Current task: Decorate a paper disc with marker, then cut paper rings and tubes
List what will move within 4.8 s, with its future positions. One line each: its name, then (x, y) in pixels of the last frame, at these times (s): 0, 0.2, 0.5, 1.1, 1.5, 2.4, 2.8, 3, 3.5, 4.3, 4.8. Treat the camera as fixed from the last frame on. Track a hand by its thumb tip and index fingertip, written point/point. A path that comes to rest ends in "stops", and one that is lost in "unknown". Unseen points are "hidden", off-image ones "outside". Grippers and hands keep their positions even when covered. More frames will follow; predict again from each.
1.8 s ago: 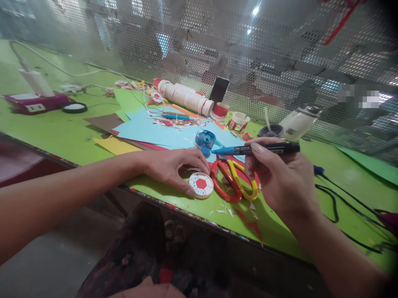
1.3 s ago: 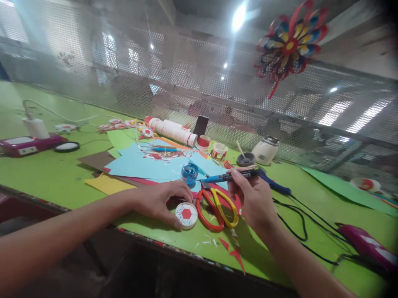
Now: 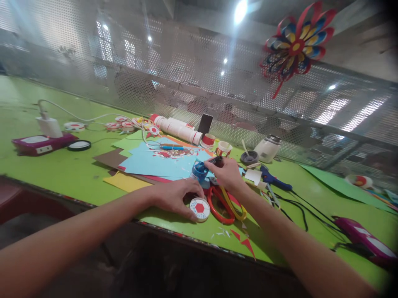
blue and black marker: (213, 161) (215, 160) (234, 162) (227, 183) (223, 188) (221, 191) (221, 191) (220, 193) (227, 191) (223, 193) (222, 193)
right hand: (205, 162)/(205, 165) (212, 155)/(215, 163) (234, 151)/(235, 166) (227, 175)/(224, 184) (219, 186)/(219, 190) (215, 189)/(217, 192) (213, 191)/(215, 193) (213, 193)/(214, 194) (219, 188)/(220, 192) (215, 192)/(217, 195) (214, 193)/(216, 196)

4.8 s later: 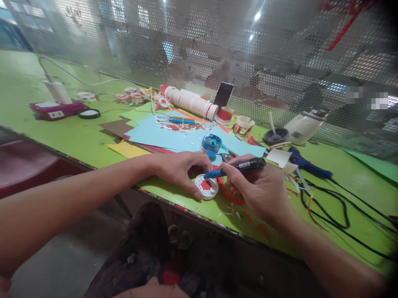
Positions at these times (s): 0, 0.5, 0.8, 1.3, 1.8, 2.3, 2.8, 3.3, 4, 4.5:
blue and black marker: (235, 169) (235, 170) (245, 166) (238, 168) (236, 168) (235, 172) (236, 171) (240, 169) (237, 170) (235, 172)
right hand: (224, 167)/(227, 172) (224, 168)/(228, 175) (234, 160)/(237, 169) (227, 164)/(229, 171) (225, 165)/(227, 173) (223, 170)/(226, 174) (225, 168)/(229, 172) (228, 165)/(232, 173) (225, 167)/(229, 175) (222, 173)/(227, 177)

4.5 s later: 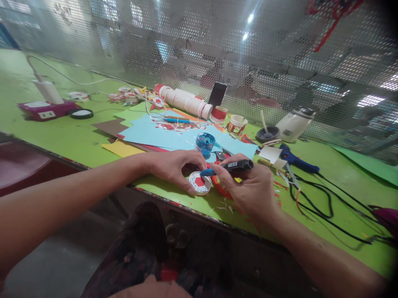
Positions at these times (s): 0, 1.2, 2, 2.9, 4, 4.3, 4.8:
right hand: (214, 169)/(219, 172) (215, 163)/(220, 170) (214, 160)/(222, 177) (217, 159)/(223, 170) (216, 161)/(224, 175) (218, 158)/(223, 173) (219, 156)/(225, 170)

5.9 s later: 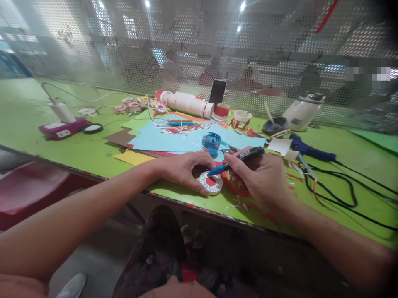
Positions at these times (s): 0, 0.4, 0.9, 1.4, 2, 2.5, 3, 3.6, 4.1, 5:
blue and black marker: (236, 161) (236, 161) (236, 162) (235, 164) (245, 158) (236, 162) (235, 164) (240, 161) (238, 162) (237, 162)
right hand: (226, 157)/(233, 170) (226, 156)/(233, 170) (225, 157)/(234, 173) (222, 161)/(232, 173) (233, 152)/(239, 169) (225, 159)/(230, 167) (223, 160)/(234, 177) (229, 156)/(234, 166) (226, 158)/(232, 168) (224, 158)/(237, 175)

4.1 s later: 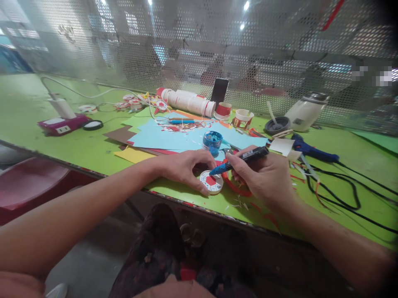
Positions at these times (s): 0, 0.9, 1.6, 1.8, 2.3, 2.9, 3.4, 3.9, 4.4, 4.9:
right hand: (228, 157)/(233, 168) (225, 157)/(239, 175) (233, 151)/(237, 165) (229, 155)/(234, 165) (226, 159)/(232, 167) (225, 160)/(232, 167) (225, 159)/(232, 168) (230, 153)/(239, 166) (226, 160)/(231, 168) (222, 160)/(230, 168)

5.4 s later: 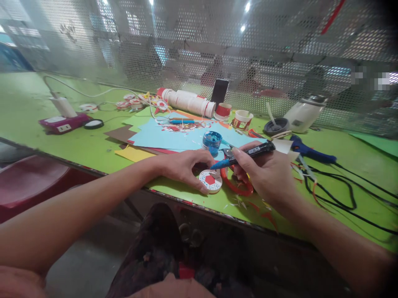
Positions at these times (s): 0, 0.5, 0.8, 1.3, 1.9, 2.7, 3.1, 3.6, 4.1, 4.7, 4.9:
blue and black marker: (243, 156) (238, 161) (237, 162) (236, 164) (235, 162) (239, 162) (238, 163) (235, 161) (234, 162) (251, 154) (256, 152)
right hand: (233, 150)/(237, 159) (227, 158)/(231, 160) (225, 163)/(229, 163) (226, 163)/(229, 164) (224, 159)/(231, 165) (227, 157)/(234, 163) (226, 159)/(233, 165) (223, 160)/(230, 163) (222, 160)/(232, 166) (240, 145)/(248, 158) (247, 141)/(252, 153)

